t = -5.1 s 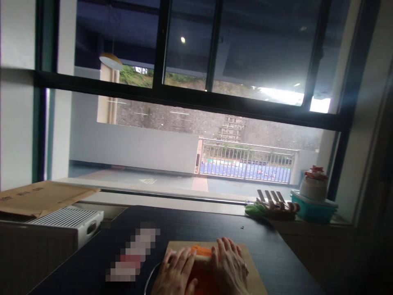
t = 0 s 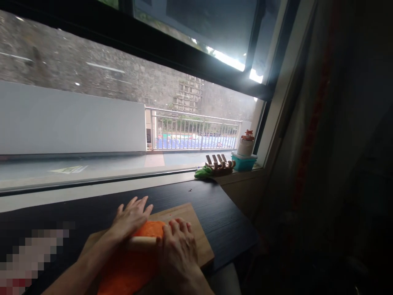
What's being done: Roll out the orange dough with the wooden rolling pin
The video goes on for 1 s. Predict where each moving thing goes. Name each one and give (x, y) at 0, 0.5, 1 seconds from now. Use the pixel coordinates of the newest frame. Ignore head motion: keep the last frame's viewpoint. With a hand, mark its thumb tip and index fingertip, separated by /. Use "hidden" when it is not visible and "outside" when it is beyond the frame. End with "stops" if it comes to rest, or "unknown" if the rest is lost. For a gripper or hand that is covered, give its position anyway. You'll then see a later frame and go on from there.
wooden rolling pin: (144, 243) (148, 241) (143, 231)
left hand: (149, 206)/(145, 198) (132, 246)/(138, 232) (124, 223)/(127, 211)
right hand: (161, 238)/(161, 233) (162, 211)/(163, 214) (142, 206)/(148, 199)

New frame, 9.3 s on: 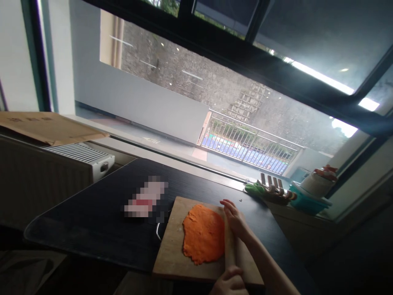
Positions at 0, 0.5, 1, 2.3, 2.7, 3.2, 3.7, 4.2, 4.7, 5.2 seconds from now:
wooden rolling pin: (230, 244) (214, 226) (215, 221) (212, 218) (214, 211) (213, 212) (214, 210) (207, 223) (212, 210) (206, 218)
right hand: (226, 207)/(220, 204) (238, 237)/(230, 227) (232, 244)/(228, 231) (227, 231)/(229, 218) (232, 216)/(231, 215) (232, 221)/(234, 212) (232, 211)/(232, 205) (220, 239)/(223, 222) (228, 211)/(226, 211) (222, 227)/(225, 214)

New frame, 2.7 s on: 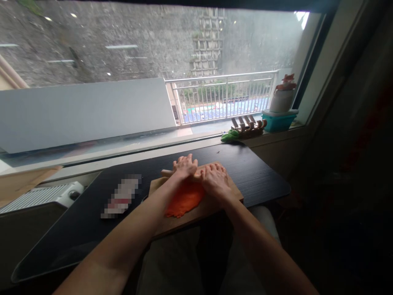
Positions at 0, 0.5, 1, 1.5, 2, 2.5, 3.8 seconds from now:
wooden rolling pin: (190, 175) (189, 177) (192, 175) (184, 189) (190, 175) (183, 185) (186, 182)
left hand: (195, 161)/(191, 157) (194, 166)/(191, 161) (195, 157)/(191, 153) (185, 180)/(186, 173) (194, 160)/(190, 156) (188, 175)/(187, 169) (189, 173)/(188, 169)
right hand: (203, 171)/(205, 171) (202, 176)/(206, 167) (205, 168)/(206, 162) (196, 194)/(198, 180) (201, 169)/(202, 170) (195, 185)/(198, 173) (195, 177)/(198, 171)

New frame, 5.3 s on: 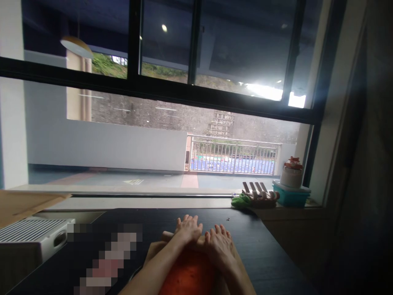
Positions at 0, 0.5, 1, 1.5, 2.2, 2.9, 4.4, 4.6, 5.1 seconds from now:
wooden rolling pin: (194, 242) (190, 251) (193, 244) (194, 245) (195, 240) (191, 250) (192, 248) (197, 242) (183, 261)
left hand: (201, 224)/(197, 218) (196, 238)/(195, 236) (199, 229)/(196, 224) (199, 231)/(195, 226) (200, 225)/(196, 222) (197, 236)/(195, 240) (192, 228)/(190, 224) (197, 221)/(193, 217) (179, 246)/(181, 238)
right hand: (209, 233)/(210, 234) (207, 250)/(206, 242) (207, 238)/(206, 236) (207, 240)/(206, 241) (208, 234)/(206, 239) (206, 247)/(205, 239) (204, 257)/(200, 245) (209, 253)/(205, 242) (197, 283)/(193, 262)

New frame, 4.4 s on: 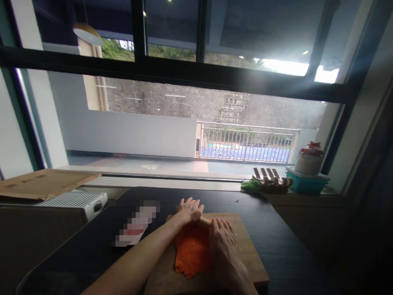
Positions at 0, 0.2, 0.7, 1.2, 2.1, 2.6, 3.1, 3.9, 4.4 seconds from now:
wooden rolling pin: (203, 221) (208, 217) (195, 230) (206, 217) (199, 238) (202, 240) (211, 248) (207, 245) (206, 246)
left hand: (203, 205)/(201, 202) (207, 200)/(203, 196) (192, 218)/(194, 212) (204, 200)/(202, 200) (190, 253)/(198, 235) (194, 253)/(199, 242) (201, 266)/(211, 245) (198, 261)/(209, 241) (196, 266)/(199, 249)
right hand: (214, 228)/(211, 219) (218, 225)/(215, 217) (208, 248)/(204, 232) (218, 207)/(218, 211) (197, 211)/(200, 211) (206, 215)/(206, 216) (215, 220)/(216, 213) (204, 212)/(205, 206) (204, 210)/(204, 203)

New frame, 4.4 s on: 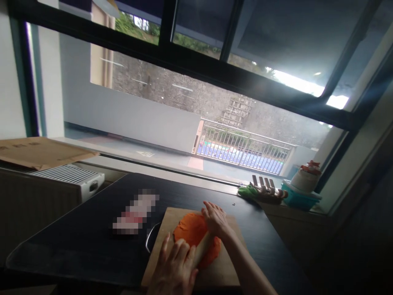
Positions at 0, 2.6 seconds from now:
wooden rolling pin: (203, 245) (201, 227)
left hand: (193, 263)/(198, 247) (182, 216)/(185, 219)
right hand: (204, 209)/(204, 202) (223, 210)/(218, 217)

